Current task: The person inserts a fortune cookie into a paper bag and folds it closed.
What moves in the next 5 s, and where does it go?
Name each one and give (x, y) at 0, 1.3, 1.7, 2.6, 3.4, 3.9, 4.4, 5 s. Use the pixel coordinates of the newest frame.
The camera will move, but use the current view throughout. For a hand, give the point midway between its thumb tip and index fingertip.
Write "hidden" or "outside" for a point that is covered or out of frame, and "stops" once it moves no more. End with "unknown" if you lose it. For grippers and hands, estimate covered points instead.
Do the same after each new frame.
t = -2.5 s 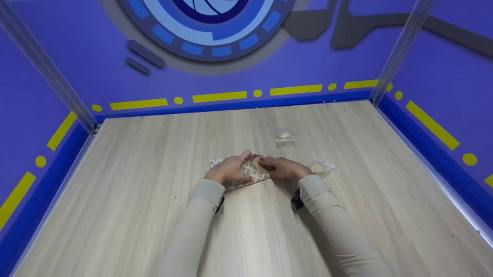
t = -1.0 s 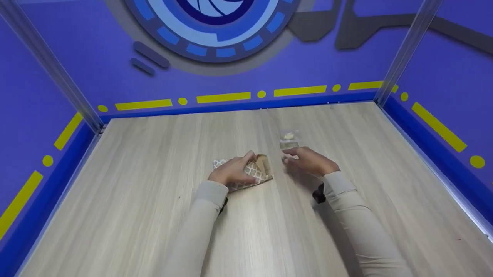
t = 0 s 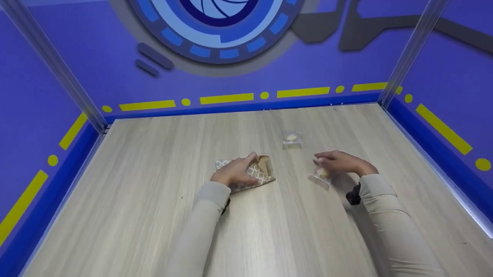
fortune cookie in clear wrapper: (324, 173) (320, 176) (315, 171) (305, 159) (301, 156) (294, 155) (287, 155) (281, 158)
right hand: (320, 160) (326, 177) (323, 171) (317, 159) (312, 149) (307, 148) (301, 149) (293, 151)

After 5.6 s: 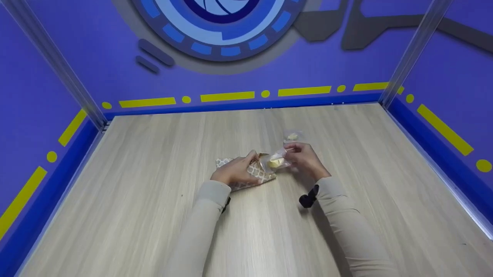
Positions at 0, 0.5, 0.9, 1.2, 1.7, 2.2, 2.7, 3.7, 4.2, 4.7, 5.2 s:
fortune cookie in clear wrapper: (276, 162) (271, 164) (268, 164) (266, 164) (265, 164) (264, 164) (264, 163) hidden hidden hidden hidden
right hand: (287, 155) (282, 158) (278, 159) (276, 161) (273, 162) (269, 163) (266, 165) (271, 156) (270, 153) (265, 150) (265, 153)

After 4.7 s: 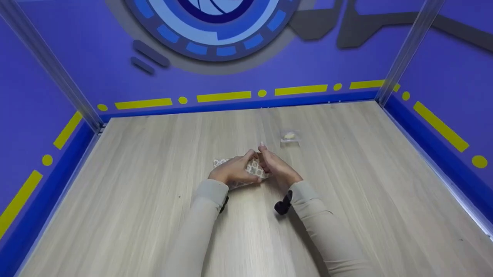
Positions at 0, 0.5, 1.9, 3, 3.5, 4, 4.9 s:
right hand: (262, 150) (262, 153) (291, 146) (294, 147) (296, 150) (296, 151) (299, 138)

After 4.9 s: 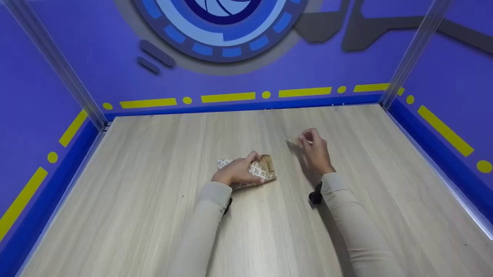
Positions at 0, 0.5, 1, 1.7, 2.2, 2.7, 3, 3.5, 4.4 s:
fortune cookie in clear wrapper: (297, 142) (299, 142) (297, 145) (291, 150) (286, 154) (281, 157) (278, 159) (275, 160) (271, 163)
right hand: (303, 139) (312, 139) (314, 144) (308, 147) (302, 150) (296, 152) (293, 153) (291, 155) (286, 158)

